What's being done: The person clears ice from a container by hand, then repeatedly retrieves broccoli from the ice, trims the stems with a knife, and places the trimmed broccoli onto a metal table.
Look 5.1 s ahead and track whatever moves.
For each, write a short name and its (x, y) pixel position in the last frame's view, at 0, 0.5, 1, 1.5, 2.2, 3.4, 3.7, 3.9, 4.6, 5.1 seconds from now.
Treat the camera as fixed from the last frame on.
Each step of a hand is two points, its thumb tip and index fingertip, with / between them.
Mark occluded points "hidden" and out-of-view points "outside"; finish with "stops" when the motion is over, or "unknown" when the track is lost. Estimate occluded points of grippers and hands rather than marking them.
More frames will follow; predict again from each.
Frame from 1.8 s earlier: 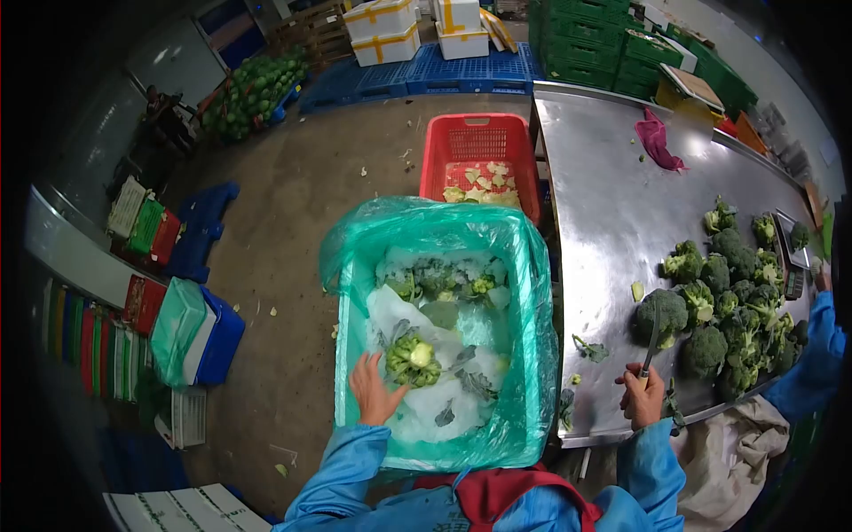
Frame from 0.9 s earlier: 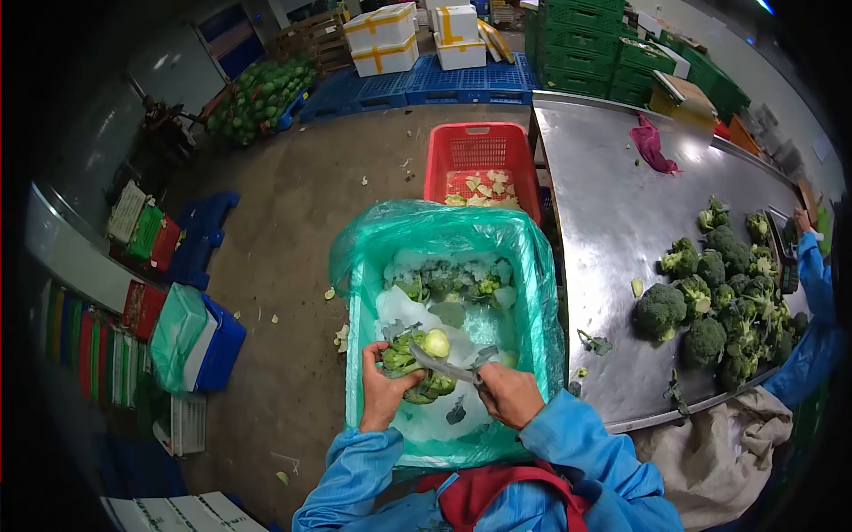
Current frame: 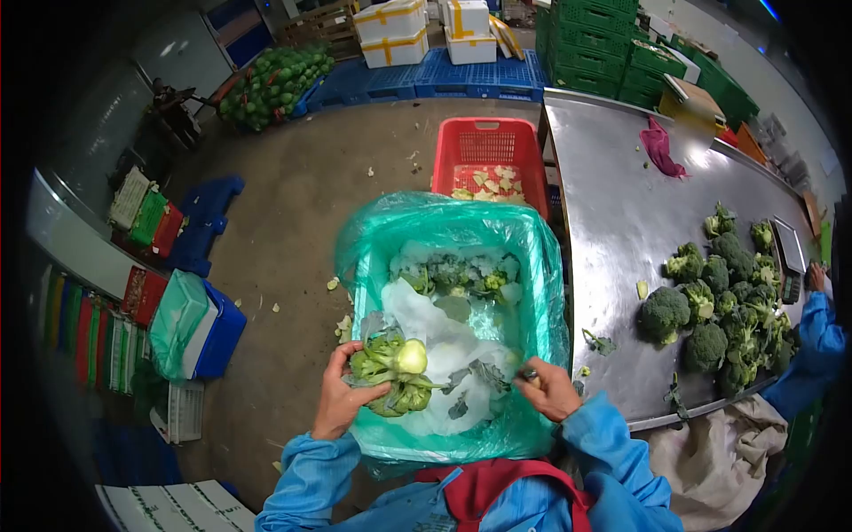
curved trimming knife: (514, 376) (488, 351) (527, 335) (441, 327) hidden (725, 293) (712, 301) (691, 342) (473, 349) (462, 368)
broccoli head: (391, 374) (446, 358) (463, 359) (444, 357) (529, 340) hidden hidden hidden hidden hidden
broccoli head: (453, 309) (453, 309) (453, 309) (453, 309) (453, 309) (453, 309) (450, 309) (463, 304) (446, 370) (448, 364)
left hand: (391, 390)/(370, 348) (448, 371)/(418, 331) (462, 371)/(441, 329) (449, 371)/(428, 338) (513, 356)/(499, 310) (450, 358)/(438, 338) (468, 325)/(452, 293) (465, 320)/(451, 287) (441, 379)/(429, 335) (440, 382)/(420, 331)
right hand: (520, 388)/(526, 375) (478, 369)/(481, 372) (499, 374)/(503, 379) (459, 362)/(466, 341) (551, 346)/(557, 312) (705, 312)/(705, 310) (692, 324)/(692, 323) (675, 345)/(675, 343) (511, 375)/(518, 364) (505, 391)/(511, 376)

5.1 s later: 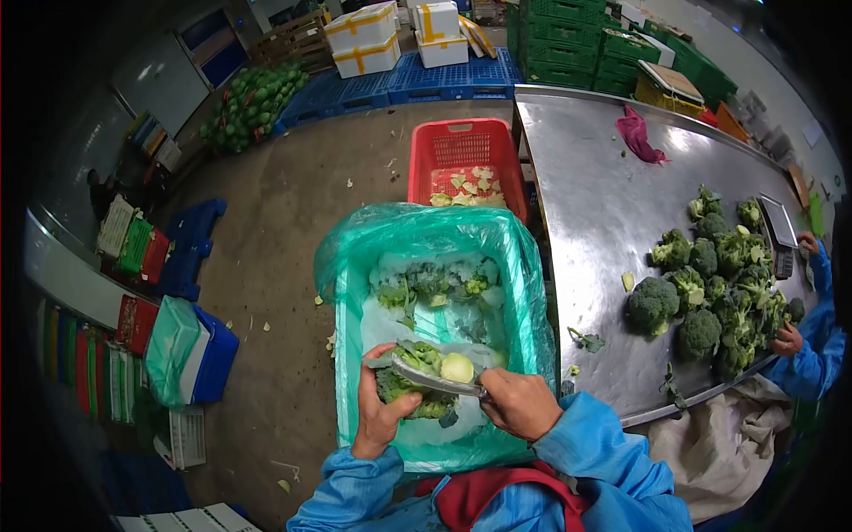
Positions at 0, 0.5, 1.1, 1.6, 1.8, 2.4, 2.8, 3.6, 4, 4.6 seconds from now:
curved trimming knife: (439, 382) (482, 338) (655, 316) hidden hidden hidden (519, 331) (514, 361) (435, 335) (452, 348)
broccoli head: (423, 379) (446, 369) (627, 314) (751, 268) (746, 262) hidden hidden hidden hidden hidden
broccoli head: (393, 293) (393, 293) (393, 293) (393, 293) (393, 293) (402, 319) (416, 326) (412, 378) (436, 381) (438, 387)
left hand: (415, 398)/(393, 348) (458, 395)/(422, 343) (445, 359)/(437, 331) (419, 386)/(407, 378) (421, 328)/(413, 316) (403, 333)/(390, 312) (398, 335)/(380, 322) (396, 395)/(373, 349) (437, 400)/(408, 355) (402, 372)/(431, 368)
right hand: (485, 401)/(489, 387) (488, 375)/(485, 362) (648, 324)/(633, 324) (752, 283)/(757, 278) (748, 279)/(755, 270) (731, 311)/(732, 306) (534, 347)/(533, 333) (512, 373)/(517, 366) (457, 369)/(466, 359) (459, 374)/(455, 342)

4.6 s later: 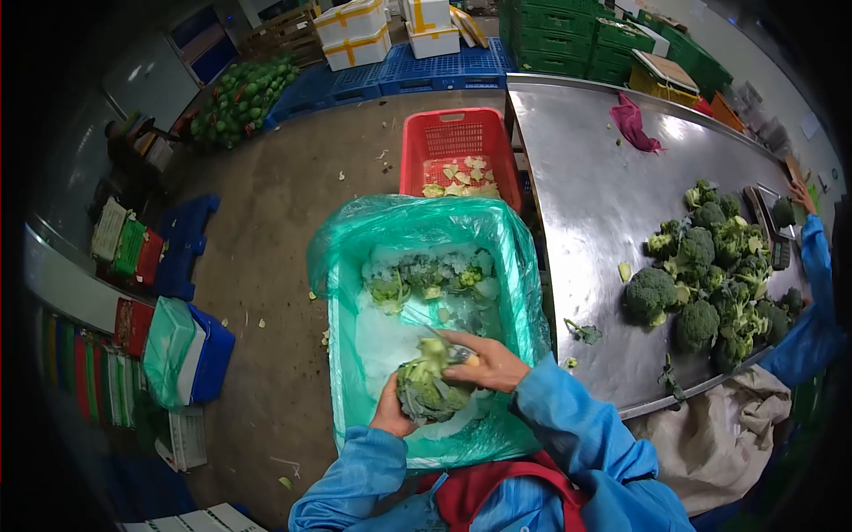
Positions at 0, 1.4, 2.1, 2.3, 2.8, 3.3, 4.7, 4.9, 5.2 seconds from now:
curved trimming knife: (446, 343) hidden hidden hidden hidden (516, 346) (442, 401) (521, 360) (483, 344)
broccoli head: (433, 383) (752, 253) hidden hidden hidden hidden hidden hidden hidden
broccoli head: (425, 275) (427, 274) (423, 275) (428, 283) (432, 306) (437, 353) (432, 398) (421, 399) (433, 395)
left hand: (396, 368)/(426, 363) (450, 294)/(422, 278) (443, 296)/(416, 270) (438, 328)/(412, 295) (444, 331)/(429, 293) (412, 360)/(416, 346) (398, 409)/(409, 369) (401, 420)/(392, 367) (436, 442)/(394, 378)
right hand: (453, 370)/(449, 337) (757, 268)/(762, 259) (759, 307)/(763, 300) (749, 302)/(752, 296) (724, 327)/(724, 324) (530, 364)/(532, 353) (493, 412)/(499, 400) (528, 379)/(534, 370) (482, 378)/(475, 389)

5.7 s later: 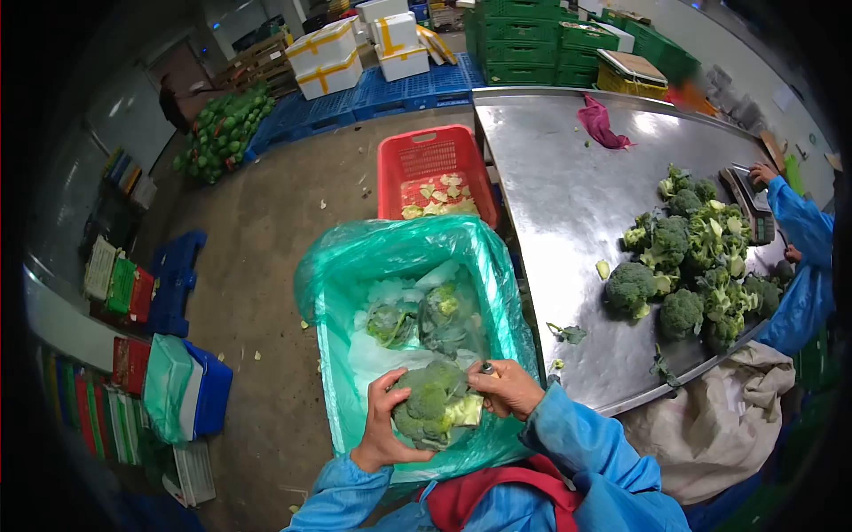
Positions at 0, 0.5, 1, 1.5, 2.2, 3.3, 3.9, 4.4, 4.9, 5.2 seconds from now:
curved trimming knife: (485, 356) (504, 354) (560, 349) (696, 347) hidden (676, 287) (477, 308) (419, 376) (485, 349) (398, 388)
broccoli head: (435, 403) (440, 396) (525, 367) (653, 352) (767, 271) hidden hidden hidden hidden hidden
broccoli head with long leaves: (390, 325) (390, 325) (390, 325) (390, 325) (390, 325) (398, 322) (420, 359) (405, 386) (390, 400) (406, 387)
left hand: (439, 450)/(414, 398) (440, 401)/(426, 375) (531, 404)/(496, 336) (579, 344)/(569, 295) (414, 347)/(397, 334) (416, 335)/(400, 313) (379, 370)/(396, 351) (377, 385)/(394, 367) (376, 410)/(365, 363) (409, 394)/(382, 358)
right hand: (468, 378)/(466, 380) (496, 354)/(495, 351) (562, 353)/(551, 338) (676, 367)/(673, 351) (766, 282)/(773, 277) (659, 319)/(660, 320) (448, 355)/(447, 328) (463, 390)/(464, 372) (499, 372)/(500, 363) (438, 398)/(422, 366)

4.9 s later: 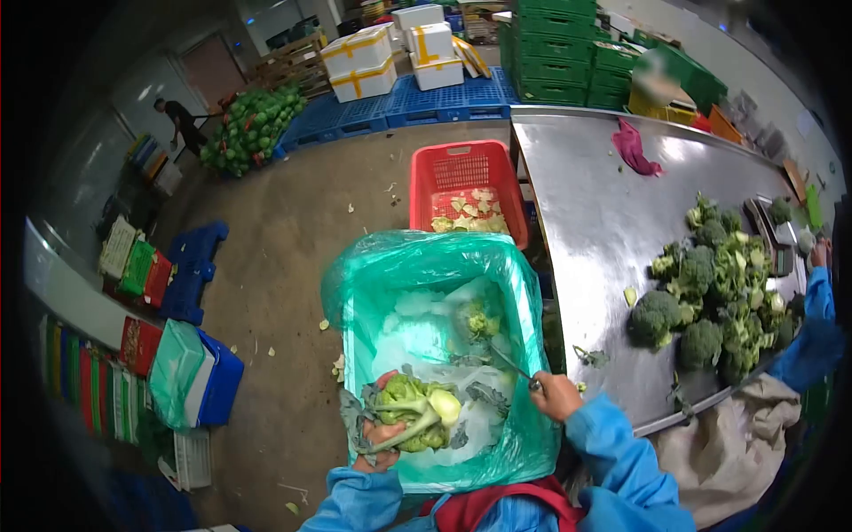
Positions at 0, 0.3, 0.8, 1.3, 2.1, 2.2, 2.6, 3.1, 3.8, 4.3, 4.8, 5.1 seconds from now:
curved trimming knife: (514, 367) (430, 401) (455, 371) (513, 365) (567, 345) (609, 330) (803, 316) (741, 335) (527, 356) (457, 389) (498, 359) (447, 374)
broccoli head with long leaves: (415, 411) (433, 399) (435, 404) (441, 395) (540, 368) (582, 350) (783, 307) (770, 315) hidden hidden hidden hidden
broccoli head: (479, 322) (479, 322) (479, 322) (479, 322) (479, 322) (479, 322) (479, 322) (471, 316) (464, 357) (441, 380) (415, 392) (430, 392)
left hand: (407, 421)/(397, 373) (438, 407)/(413, 369) (445, 415)/(420, 376) (420, 387)/(444, 381) (534, 359)/(530, 339) (583, 347)/(576, 321) (511, 315)/(503, 305) (483, 322)/(454, 306) (442, 361)/(445, 354) (414, 389)/(431, 373) (383, 398)/(405, 376) (400, 396)/(424, 380)
right hand: (525, 390)/(527, 381) (468, 413)/(457, 381) (468, 396)/(467, 376) (509, 374)/(511, 366) (570, 358)/(568, 325) (603, 349)/(601, 322) (796, 317)/(802, 308) (777, 325)/(785, 321) (550, 374)/(550, 361) (498, 402)/(496, 384) (511, 392)/(513, 384) (468, 400)/(469, 390)

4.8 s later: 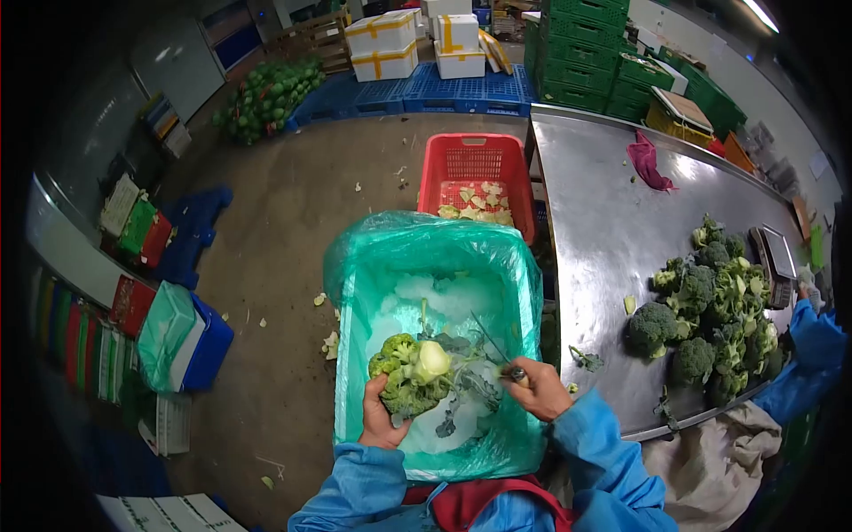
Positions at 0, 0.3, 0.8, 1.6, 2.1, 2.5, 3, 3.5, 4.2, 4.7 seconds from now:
curved trimming knife: (498, 350) (447, 358) (490, 343) (473, 342) (531, 350) (610, 346) (737, 340) (797, 332) (782, 293) (787, 315)
broccoli head: (411, 374) (427, 376) (433, 374) (450, 371) (464, 361) (583, 326) (729, 315) (790, 309) (778, 304) (781, 300)
left hand: (379, 378)/(402, 358) (396, 377)/(421, 363) (424, 392)/(400, 357) (446, 379)/(425, 350) (417, 351)/(430, 345) (565, 321)/(556, 295) (724, 316)/(714, 285) (769, 323)/(784, 308) (697, 326)/(699, 309) (664, 313)/(661, 301)
right hand: (507, 384)/(510, 377) (465, 388)/(467, 378) (468, 389)/(464, 388) (476, 383)/(479, 358) (513, 368)/(506, 348) (603, 356)/(600, 335) (712, 345)/(724, 342) (783, 319)/(782, 326) (775, 299)/(776, 304) (783, 307)/(780, 310)

